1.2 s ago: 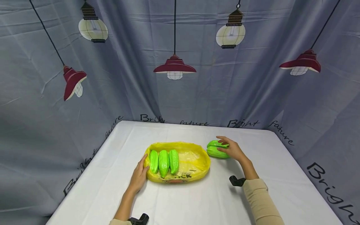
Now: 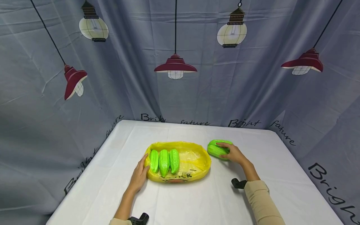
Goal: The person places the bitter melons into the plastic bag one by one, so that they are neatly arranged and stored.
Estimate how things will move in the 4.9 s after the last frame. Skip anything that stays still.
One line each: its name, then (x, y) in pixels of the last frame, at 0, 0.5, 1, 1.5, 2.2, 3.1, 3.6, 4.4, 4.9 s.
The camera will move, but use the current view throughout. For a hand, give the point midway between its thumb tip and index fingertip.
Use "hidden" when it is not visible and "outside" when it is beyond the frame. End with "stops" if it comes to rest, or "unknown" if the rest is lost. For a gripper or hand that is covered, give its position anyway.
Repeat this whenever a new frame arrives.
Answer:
green bitter melon: (218, 152) (220, 157) (220, 160) (219, 160) (207, 149) (186, 160) stops
right hand: (222, 151) (222, 157) (223, 160) (223, 161) (211, 152) (188, 160) stops

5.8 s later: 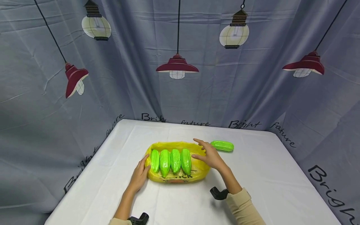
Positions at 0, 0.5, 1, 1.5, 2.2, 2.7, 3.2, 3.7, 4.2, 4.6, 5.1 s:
green bitter melon: (222, 146) (222, 146) (222, 146) (221, 147) (220, 147) (221, 149) (222, 153) (225, 154) (221, 145) (210, 146) (201, 151)
right hand: (196, 148) (216, 136) (222, 139) (225, 146) (225, 148) (226, 150) (225, 154) (229, 152) (225, 144) (212, 146) (203, 151)

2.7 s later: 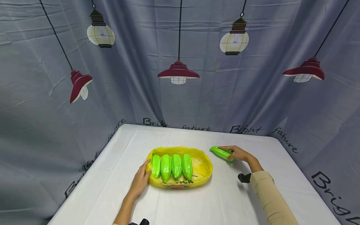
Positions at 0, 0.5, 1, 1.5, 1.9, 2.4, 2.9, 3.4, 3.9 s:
green bitter melon: (222, 154) (223, 158) (226, 158) (222, 150) (211, 150) (202, 156) (198, 162) stops
right hand: (227, 154) (226, 158) (230, 156) (225, 149) (213, 150) (204, 155) (200, 162) (198, 165) (198, 166)

